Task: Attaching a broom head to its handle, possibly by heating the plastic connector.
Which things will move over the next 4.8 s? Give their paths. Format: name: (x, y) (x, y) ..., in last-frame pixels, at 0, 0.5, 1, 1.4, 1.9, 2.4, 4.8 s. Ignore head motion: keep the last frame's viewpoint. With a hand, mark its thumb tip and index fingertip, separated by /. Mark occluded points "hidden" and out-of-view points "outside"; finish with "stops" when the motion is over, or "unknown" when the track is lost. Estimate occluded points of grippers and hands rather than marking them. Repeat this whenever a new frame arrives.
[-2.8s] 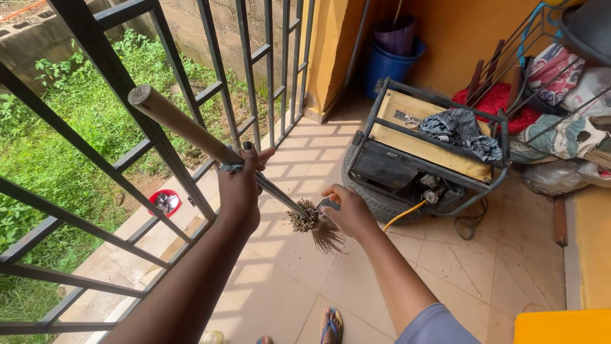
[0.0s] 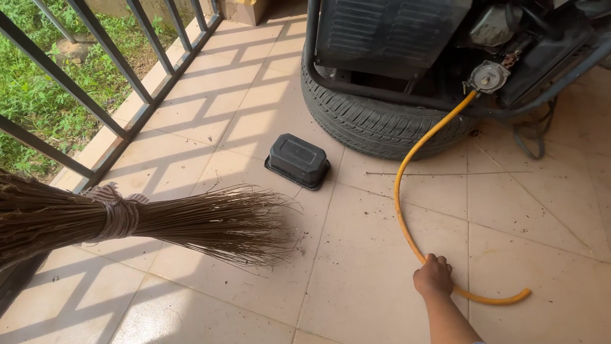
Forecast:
yellow rubber hose: (405, 229) (404, 224) (493, 206) outside (606, 85) (559, 68) (459, 197)
right hand: (421, 272)/(428, 260) (438, 267)/(440, 262) (537, 234)/(533, 229) outside outside/(600, 102) (536, 82)/(554, 50) (521, 88)/(532, 102)

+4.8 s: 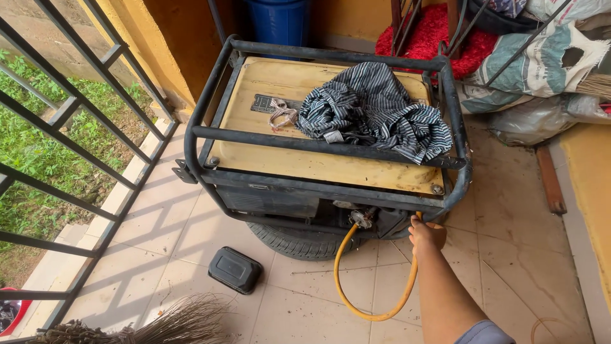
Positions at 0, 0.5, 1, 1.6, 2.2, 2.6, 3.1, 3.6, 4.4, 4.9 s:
yellow rubber hose: (368, 316) (376, 326) outside stops
right hand: (412, 218)/(423, 225) (409, 242)/(438, 237) (409, 243)/(438, 228) (406, 269)/(437, 239) outside outside outside outside outside outside

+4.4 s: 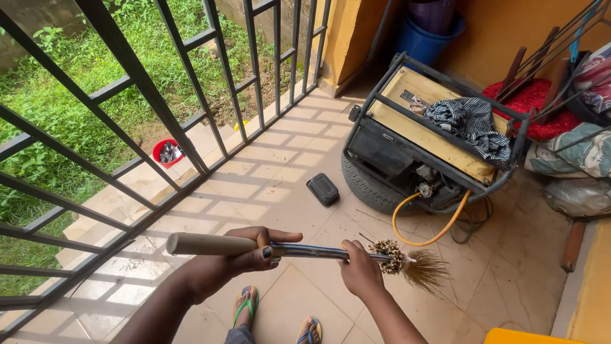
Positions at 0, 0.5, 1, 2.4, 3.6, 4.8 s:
long-handled straw broom: (305, 251) (322, 276) (237, 267) (211, 253) (431, 275) (435, 292)
left hand: (275, 253)/(281, 251) (295, 284)/(295, 291) (169, 304)/(174, 312) (124, 259)/(134, 260) (426, 318)/(432, 309) (418, 333)/(420, 329)
right hand: (338, 259)/(342, 252) (350, 276)/(345, 269) (264, 256)/(260, 251) (255, 253)/(259, 247) (435, 271)/(429, 266) (435, 291)/(434, 283)

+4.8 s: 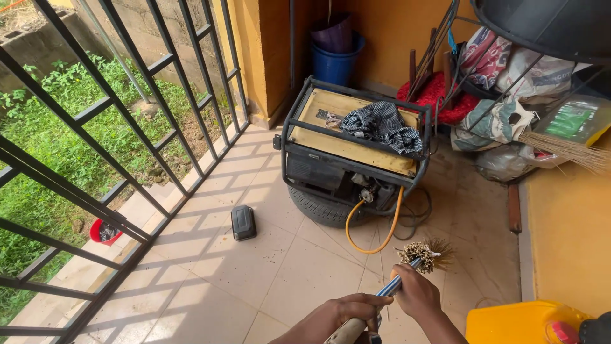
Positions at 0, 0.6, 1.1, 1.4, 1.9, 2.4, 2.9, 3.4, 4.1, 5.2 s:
long-handled straw broom: (390, 289) (430, 240) (372, 226) (369, 234) (350, 292) (377, 303) (344, 301) (314, 309) (216, 328) (219, 311)
left hand: (368, 339)/(372, 334) (440, 250)/(433, 245) (398, 197)/(392, 213) (371, 215)/(371, 224) (340, 303)/(332, 304) (354, 324)/(346, 328) (340, 317)/(331, 319) (282, 341)/(269, 343) outside (182, 317)/(174, 342)
right hand: (398, 286)/(395, 279) (417, 249)/(416, 240) (362, 247)/(371, 250) (379, 252)/(387, 250) (351, 292)/(358, 285) (392, 299)/(395, 304) (339, 294)/(345, 294) (324, 301)/(335, 300) (232, 316)/(244, 312) (235, 303)/(249, 303)

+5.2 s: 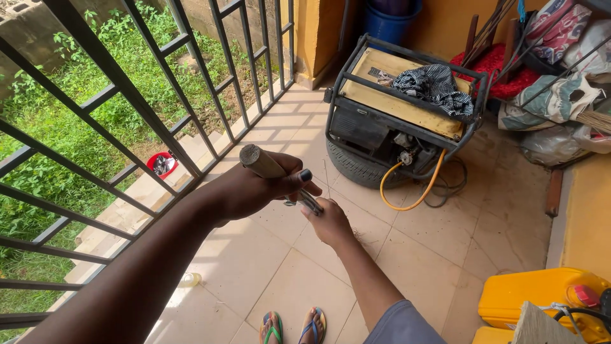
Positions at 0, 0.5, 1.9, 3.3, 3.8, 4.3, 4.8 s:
long-handled straw broom: (307, 200) (376, 215) (276, 194) (177, 233) (233, 312) (202, 314) (211, 323)
left hand: (308, 174)/(295, 195) (372, 202)/(361, 217) (255, 180)/(252, 184) (88, 227)/(100, 228) (186, 331)/(175, 338) outside outside
right hand: (306, 209)/(316, 213) (373, 220)/(381, 222) (285, 209)/(296, 210) (217, 243)/(231, 233) (257, 309)/(267, 301) (231, 300)/(246, 293) (237, 317)/(249, 309)

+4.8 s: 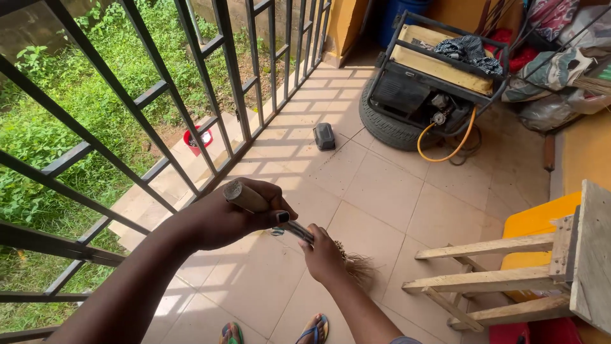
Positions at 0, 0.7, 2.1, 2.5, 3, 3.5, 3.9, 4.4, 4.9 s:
long-handled straw broom: (294, 228) (282, 226) (242, 239) (227, 236) (224, 250) (201, 226) (251, 254) (229, 213) (268, 218)
left hand: (284, 216)/(275, 223) (247, 219)/(236, 225) (213, 239)/(201, 242) (162, 261)/(164, 257) (179, 271)/(170, 276) (132, 244)/(119, 250) (210, 259)/(200, 272) (191, 239)/(203, 229) (247, 229)/(238, 231)
right hand: (300, 239)/(308, 234) (304, 236)/(313, 234) (258, 249)/(268, 249) (254, 235)/(265, 231) (244, 249)/(251, 246) (235, 223)/(240, 216) (267, 252)/(267, 252) (250, 217)/(249, 209) (278, 221)/(277, 215)

